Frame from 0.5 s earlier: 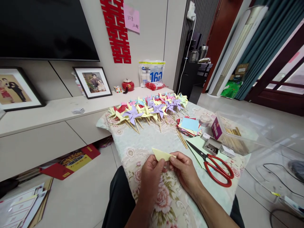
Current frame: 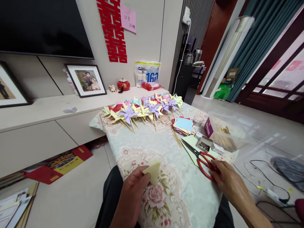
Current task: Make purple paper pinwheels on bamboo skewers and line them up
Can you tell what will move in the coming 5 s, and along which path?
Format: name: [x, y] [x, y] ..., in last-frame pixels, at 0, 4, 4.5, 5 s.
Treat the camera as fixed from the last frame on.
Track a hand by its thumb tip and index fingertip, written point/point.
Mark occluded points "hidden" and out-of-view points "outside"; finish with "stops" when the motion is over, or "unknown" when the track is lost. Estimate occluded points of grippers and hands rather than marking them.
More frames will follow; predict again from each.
folded yellow paper: [153, 172] [151, 195] [156, 200] [163, 193]
left hand: [152, 173]/[151, 174] [146, 190]/[146, 186] [153, 194]/[153, 192] [158, 193]/[153, 194]

